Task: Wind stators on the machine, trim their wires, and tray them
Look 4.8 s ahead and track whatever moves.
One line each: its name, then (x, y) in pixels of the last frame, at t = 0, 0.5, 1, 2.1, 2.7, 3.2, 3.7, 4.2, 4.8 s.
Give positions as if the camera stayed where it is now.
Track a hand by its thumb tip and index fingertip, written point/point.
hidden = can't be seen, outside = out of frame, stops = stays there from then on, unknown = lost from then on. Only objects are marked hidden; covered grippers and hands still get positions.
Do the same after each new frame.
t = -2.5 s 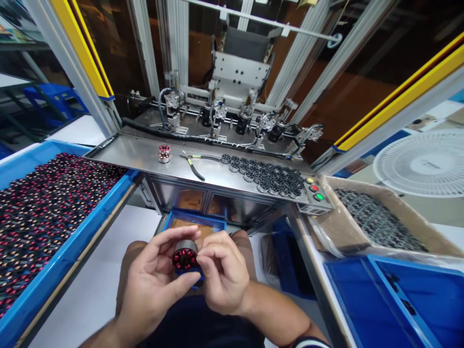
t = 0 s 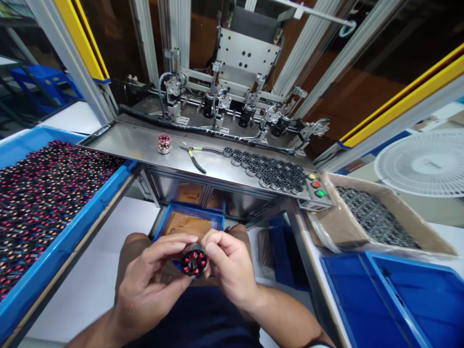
red-wound stator: (194, 261) (199, 263) (200, 260) (199, 253) (197, 258) (205, 244) (196, 229) (201, 241) (205, 244)
left hand: (188, 272)/(183, 247) (189, 260)/(211, 258) (196, 260)/(202, 247) (180, 227)/(210, 235) (187, 222)/(219, 253) (202, 263)/(190, 229) (196, 245)/(192, 224) (201, 260)/(198, 241) (204, 257)/(209, 230)
right hand: (206, 244)/(208, 258) (214, 268)/(210, 267) (213, 288)/(214, 253) (217, 247)/(216, 252) (216, 252)/(214, 258) (226, 232)/(224, 240) (211, 249)/(214, 263) (223, 245)/(192, 251) (215, 273)/(224, 238)

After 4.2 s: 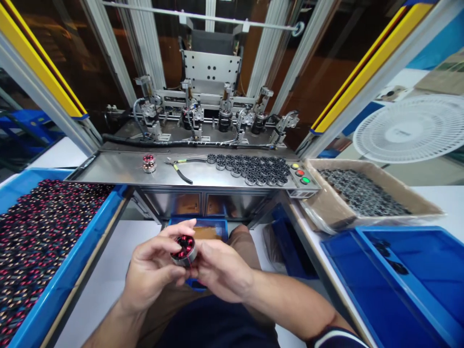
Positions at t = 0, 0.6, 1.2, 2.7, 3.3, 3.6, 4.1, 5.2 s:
red-wound stator: (184, 249) (190, 252) (187, 250) (138, 255) (138, 249) (154, 246) (156, 252) (161, 267)
green and black wire cutters: (180, 166) (180, 166) (180, 166) (178, 167) (196, 180) (200, 264) (188, 277) (191, 277)
left hand: (186, 268)/(181, 250) (193, 265)/(192, 237) (186, 260)/(188, 237) (143, 264)/(134, 240) (142, 263)/(136, 248) (155, 258)/(150, 244) (156, 267)/(155, 252) (160, 276)/(156, 257)
right hand: (202, 249)/(179, 261) (200, 277)/(201, 242) (214, 248)/(214, 239) (177, 177)/(185, 159) (206, 182)/(190, 179) (198, 296)/(193, 259) (195, 301)/(174, 263) (205, 301)/(181, 256)

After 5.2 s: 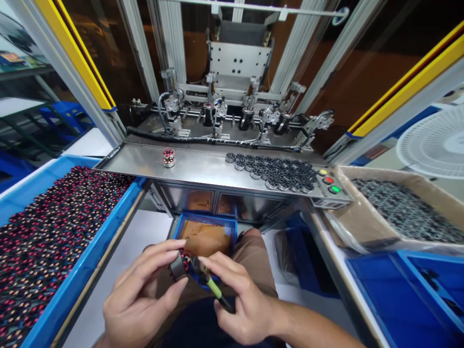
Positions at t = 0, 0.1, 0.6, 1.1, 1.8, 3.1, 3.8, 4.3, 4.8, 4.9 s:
red-wound stator: (179, 266) (180, 266) (182, 269) (180, 264) (181, 265) outside outside outside hidden hidden
green and black wire cutters: (211, 283) (211, 285) (211, 282) (227, 285) (217, 298) (202, 157) (204, 157) (205, 157) (202, 159) (201, 162)
left hand: (177, 275)/(175, 256) (178, 279)/(176, 258) (178, 281)/(179, 260) (175, 268)/(183, 260) (171, 277)/(173, 272) outside outside outside unknown
right hand: (221, 308)/(201, 259) (219, 308)/(198, 259) (218, 302)/(196, 262) (242, 319)/(213, 268) (234, 346)/(201, 281) (201, 162)/(207, 152) (203, 164)/(209, 154) (204, 164)/(207, 154) (202, 167)/(206, 157) (203, 167)/(206, 159)

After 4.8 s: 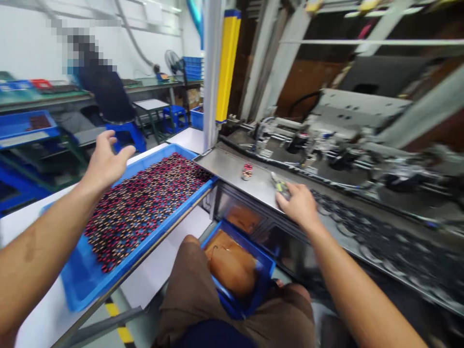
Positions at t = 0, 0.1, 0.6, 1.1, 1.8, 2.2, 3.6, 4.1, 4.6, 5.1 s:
copper-wound stator: (246, 175) (246, 175) (245, 177) (240, 176) (268, 289) (269, 284) (270, 295) (254, 298) (251, 294) (257, 292)
right hand: (278, 194)/(283, 186) (278, 195)/(282, 188) (277, 196)/(282, 191) (278, 195)/(283, 189) outside outside/(260, 339) (294, 318)/(298, 326) (296, 307)/(290, 314) (298, 300)/(289, 301) (296, 318)/(293, 319)

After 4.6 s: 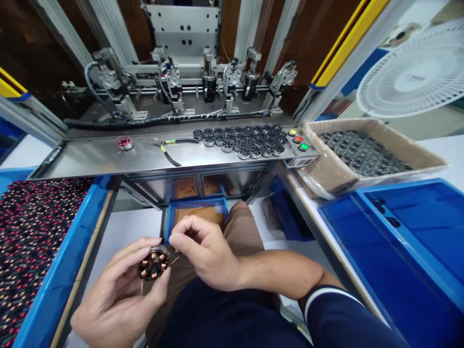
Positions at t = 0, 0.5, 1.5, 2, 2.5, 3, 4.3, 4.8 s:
copper-wound stator: (154, 264) (149, 260) (150, 266) (160, 268) (151, 264) (155, 256) (157, 254) (166, 255)
left hand: (166, 266)/(149, 251) (162, 263)/(146, 245) (164, 264)/(151, 244) (171, 270)/(170, 245) (168, 269)/(143, 251) (151, 274)/(168, 239) (128, 295)/(128, 256) (161, 265)/(174, 245)
right hand: (165, 241)/(176, 242) (166, 258)/(176, 256) (173, 280)/(162, 283) (160, 302)/(163, 284) (177, 274)/(163, 268) (174, 251)/(171, 254) (174, 245)/(174, 250) (176, 286)/(161, 228)

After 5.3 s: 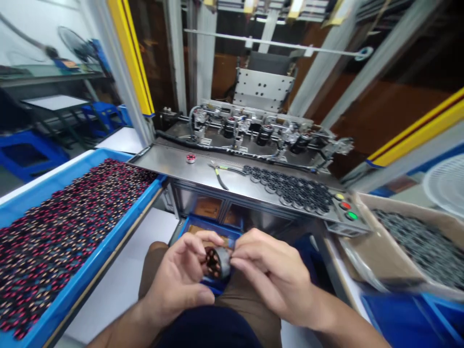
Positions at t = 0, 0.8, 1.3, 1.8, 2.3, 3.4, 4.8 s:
copper-wound stator: (217, 263) (206, 272) (211, 256) (209, 241) (219, 251) (222, 258) (179, 237)
left hand: (211, 296)/(201, 255) (187, 243)/(219, 260) (209, 274)/(203, 240) (205, 255)/(198, 240) (212, 272)/(201, 223) (213, 271)/(230, 248) (182, 247)/(174, 222)
right hand: (238, 258)/(232, 266) (223, 257)/(212, 267) (225, 246)/(224, 252) (216, 257)/(217, 274) (220, 271)/(214, 243) (241, 274)/(245, 268) (215, 182)/(222, 168)

